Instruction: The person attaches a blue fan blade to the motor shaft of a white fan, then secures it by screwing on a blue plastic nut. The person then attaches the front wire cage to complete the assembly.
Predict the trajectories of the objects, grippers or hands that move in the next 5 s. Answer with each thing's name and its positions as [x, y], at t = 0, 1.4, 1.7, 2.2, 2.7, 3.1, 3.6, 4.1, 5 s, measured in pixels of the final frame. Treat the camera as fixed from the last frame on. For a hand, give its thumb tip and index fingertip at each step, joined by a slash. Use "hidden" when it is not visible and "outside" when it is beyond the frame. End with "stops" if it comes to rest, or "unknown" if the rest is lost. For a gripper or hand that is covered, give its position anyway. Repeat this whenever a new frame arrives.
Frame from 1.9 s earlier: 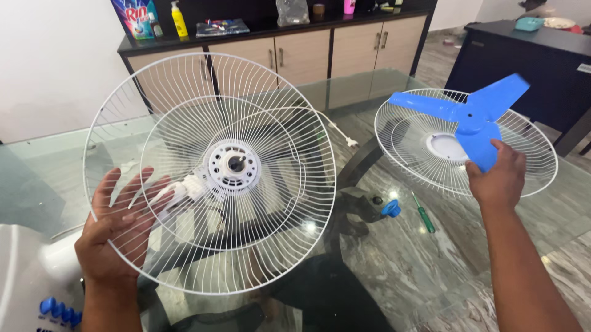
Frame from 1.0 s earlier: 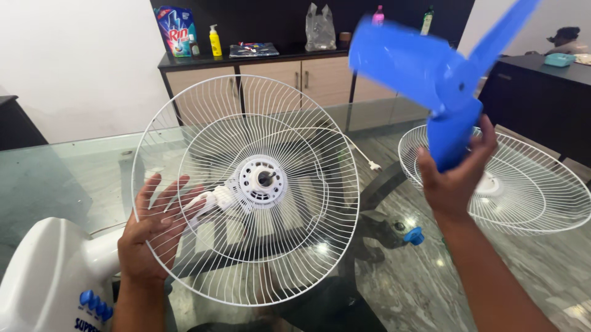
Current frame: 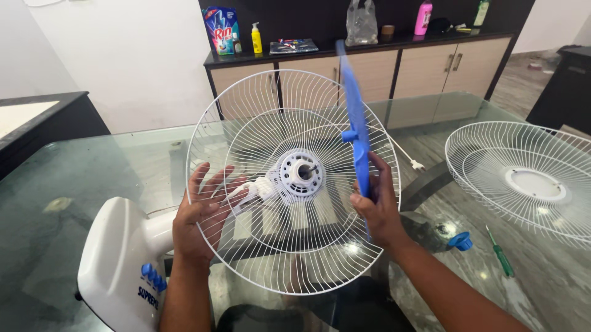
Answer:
blue three-blade fan propeller: [358, 136] [325, 165] [320, 164] [318, 168] [309, 171] [300, 172] [303, 172] [304, 172] [292, 180]
left hand: [211, 210]/[209, 163] [202, 183]/[209, 164] [199, 185]/[209, 165] [197, 185]/[213, 165] [193, 185]/[210, 165] [188, 180]/[211, 163] [191, 182]/[211, 163] [194, 182]/[212, 163] [175, 180]/[212, 193]
right hand: [355, 200]/[369, 154] [339, 218]/[346, 166] [342, 219]/[342, 166] [339, 223]/[336, 171] [344, 201]/[343, 162] [401, 196]/[354, 215] [381, 199]/[346, 209] [378, 190]/[349, 204] [391, 184]/[407, 158]

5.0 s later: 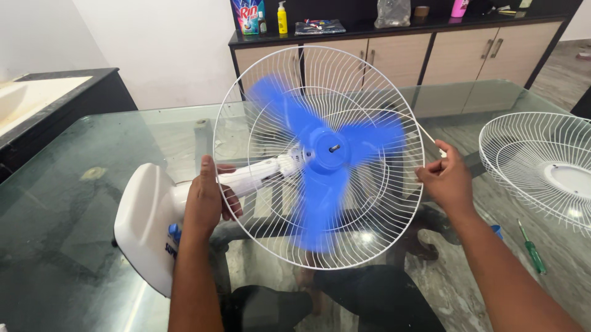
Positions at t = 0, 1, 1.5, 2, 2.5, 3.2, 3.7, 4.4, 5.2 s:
blue three-blade fan propeller: [329, 149] [329, 149] [329, 149] [329, 149] [329, 149] [317, 156] [318, 154] [320, 160] [319, 159]
white table fan with rear wire cage: [294, 161] [284, 156] [281, 154] [283, 153] [284, 155] [283, 156] [284, 154] [285, 155] [282, 160]
left hand: [202, 156]/[236, 171] [205, 161]/[219, 158] [200, 170]/[208, 155] [197, 161]/[205, 148] [230, 160]/[219, 151] [231, 162]/[217, 150] [228, 163]/[201, 148] [231, 163]/[202, 147] [340, 207]/[321, 162]
right hand: [417, 169]/[437, 142] [413, 209]/[432, 226] [418, 209]/[428, 234] [447, 148]/[435, 154] [355, 196]/[380, 151] [325, 223]/[338, 190] [376, 184]/[381, 159] [421, 187]/[379, 187] [384, 201]/[365, 197]

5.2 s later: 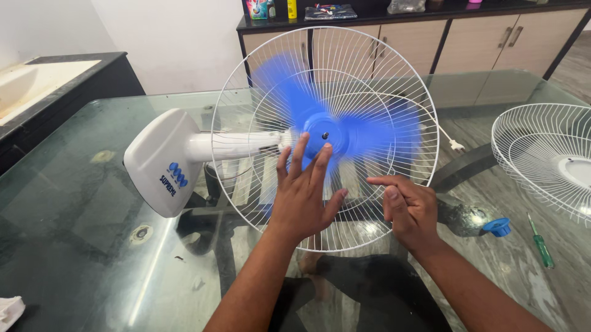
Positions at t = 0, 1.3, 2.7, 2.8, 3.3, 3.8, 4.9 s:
left hand: [344, 190]/[326, 144] [339, 183]/[315, 142] [339, 182]/[313, 139] [340, 181]/[314, 138] [342, 182]/[316, 139] [340, 181]/[314, 140] [326, 176]/[309, 140]
right hand: [389, 184]/[370, 180] [385, 187]/[367, 184] [395, 198]/[375, 198] [386, 198]/[369, 200] [373, 203]/[361, 203] [372, 202]/[361, 203] [362, 205]/[355, 192]

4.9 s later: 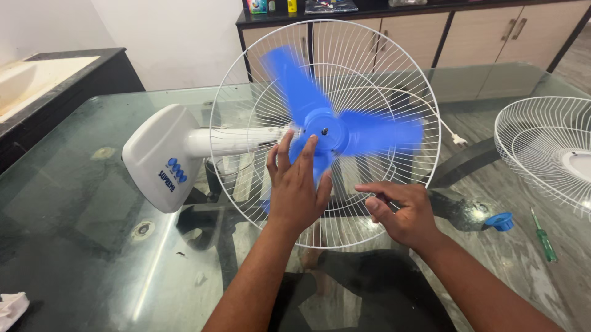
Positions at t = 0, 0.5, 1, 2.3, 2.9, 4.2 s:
left hand: [328, 172]/[311, 136] [340, 180]/[312, 138] [340, 190]/[318, 141] [344, 181]/[317, 133] [343, 184]/[322, 135] [346, 184]/[327, 137]
right hand: [364, 201]/[357, 188] [364, 190]/[364, 171] [361, 191]/[362, 167] [373, 213]/[360, 205] [362, 221]/[354, 212] [361, 202]/[359, 192]

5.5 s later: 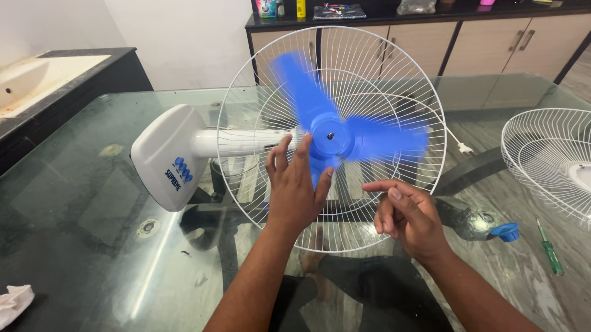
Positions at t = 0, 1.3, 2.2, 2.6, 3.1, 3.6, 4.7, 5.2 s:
blue plastic nut: [506, 231] [506, 231] [506, 231] [506, 231] [506, 231] [506, 231] [466, 166] [438, 161]
left hand: [330, 169]/[307, 136] [205, 159]/[164, 142] [297, 158]/[263, 136] [299, 162]/[268, 139] [303, 164]/[276, 140] [301, 164]/[278, 139] [312, 168]/[290, 140] [320, 171]/[297, 141]
right hand: [394, 190]/[366, 189] [381, 191]/[367, 189] [365, 205]/[358, 198] [363, 205]/[357, 199] [427, 164]/[432, 155] [476, 195]/[496, 191] [445, 166]/[463, 145] [423, 172]/[458, 139]

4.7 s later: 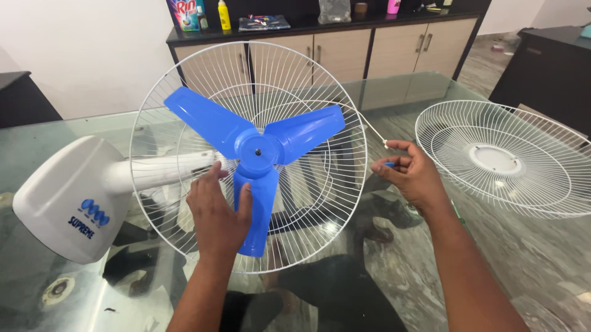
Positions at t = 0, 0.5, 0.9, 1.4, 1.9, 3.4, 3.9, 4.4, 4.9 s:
blue three-blade fan propeller: [258, 153] [257, 151] [255, 153] [245, 155] [251, 153] stops
blue plastic nut: [390, 165] [363, 165] [331, 182] [272, 203] [117, 185] [291, 107] [251, 141] [247, 145] [248, 148]
left hand: [247, 187]/[218, 161] [256, 189]/[227, 161] [278, 204]/[236, 162] [297, 210]/[281, 179] [157, 170]/[109, 168] [137, 166]/[128, 157] [124, 184]/[178, 176] stops
right hand: [374, 167]/[386, 144] [355, 175]/[380, 141] [328, 193]/[347, 148] [282, 220]/[297, 163] [351, 182]/[332, 199] [304, 96]/[296, 127] [271, 153]/[261, 134] [269, 158]/[258, 137] [268, 156]/[255, 136]

